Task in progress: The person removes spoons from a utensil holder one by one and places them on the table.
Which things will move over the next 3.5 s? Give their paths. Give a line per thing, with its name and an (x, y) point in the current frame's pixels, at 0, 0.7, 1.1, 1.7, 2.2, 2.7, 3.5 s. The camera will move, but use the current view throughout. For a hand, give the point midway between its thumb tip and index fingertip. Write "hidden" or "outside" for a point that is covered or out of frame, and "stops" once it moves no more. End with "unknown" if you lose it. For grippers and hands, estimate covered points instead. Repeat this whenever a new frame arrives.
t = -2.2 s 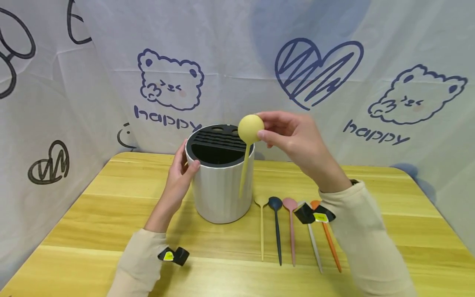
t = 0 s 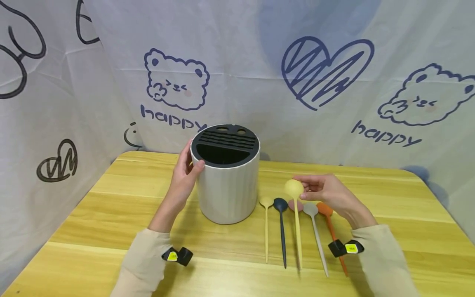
pale yellow plastic spoon: (297, 222) (338, 239) (357, 238) (355, 239) stops
right hand: (293, 185) (327, 202) (342, 202) (339, 206) (337, 206) (337, 206) (342, 200)

